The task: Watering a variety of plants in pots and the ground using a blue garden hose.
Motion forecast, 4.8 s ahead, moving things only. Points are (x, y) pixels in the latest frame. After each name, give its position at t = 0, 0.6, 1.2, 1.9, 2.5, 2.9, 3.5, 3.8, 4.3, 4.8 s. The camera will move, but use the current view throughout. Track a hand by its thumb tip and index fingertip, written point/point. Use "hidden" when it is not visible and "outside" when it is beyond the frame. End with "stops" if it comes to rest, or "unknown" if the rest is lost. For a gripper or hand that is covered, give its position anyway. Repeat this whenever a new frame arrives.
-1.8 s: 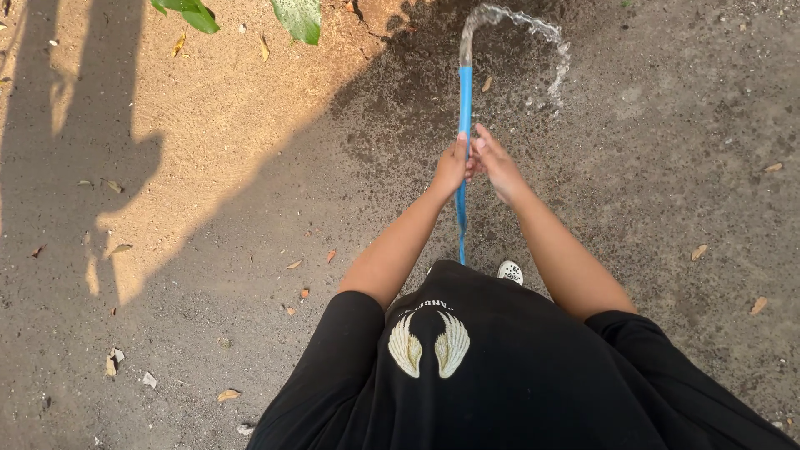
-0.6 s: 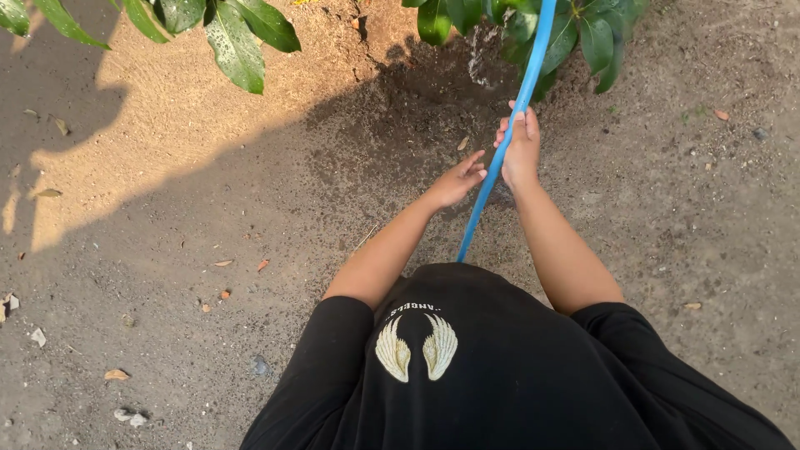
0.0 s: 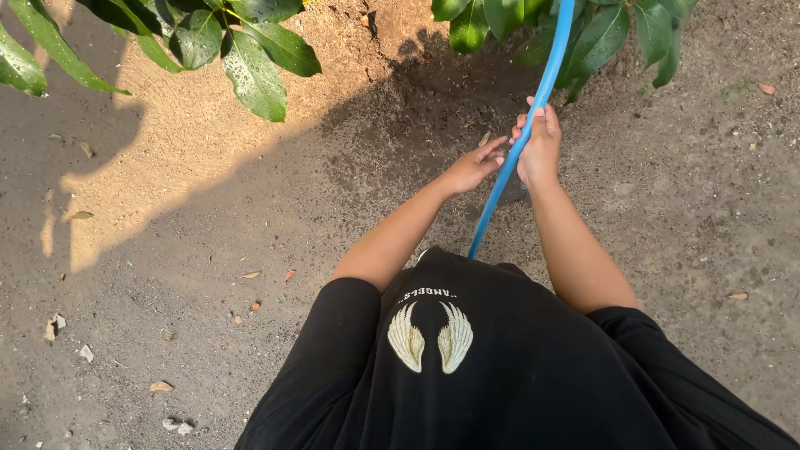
blue garden hose: (526, 129) (531, 135) (503, 149) (498, 151) (489, 148) (498, 151) (505, 150) stops
left hand: (501, 160)/(504, 134) (513, 168)/(511, 144) (489, 182)/(492, 153) (481, 196)/(488, 164) (479, 184)/(482, 154) (486, 183)/(489, 155) (491, 184)/(498, 157) stops
right hand: (539, 106)/(528, 97) (540, 121)/(531, 110) (501, 160)/(492, 151) (497, 160)/(488, 150) (487, 159)/(478, 151) (498, 157)/(489, 149) (504, 159)/(495, 149) stops

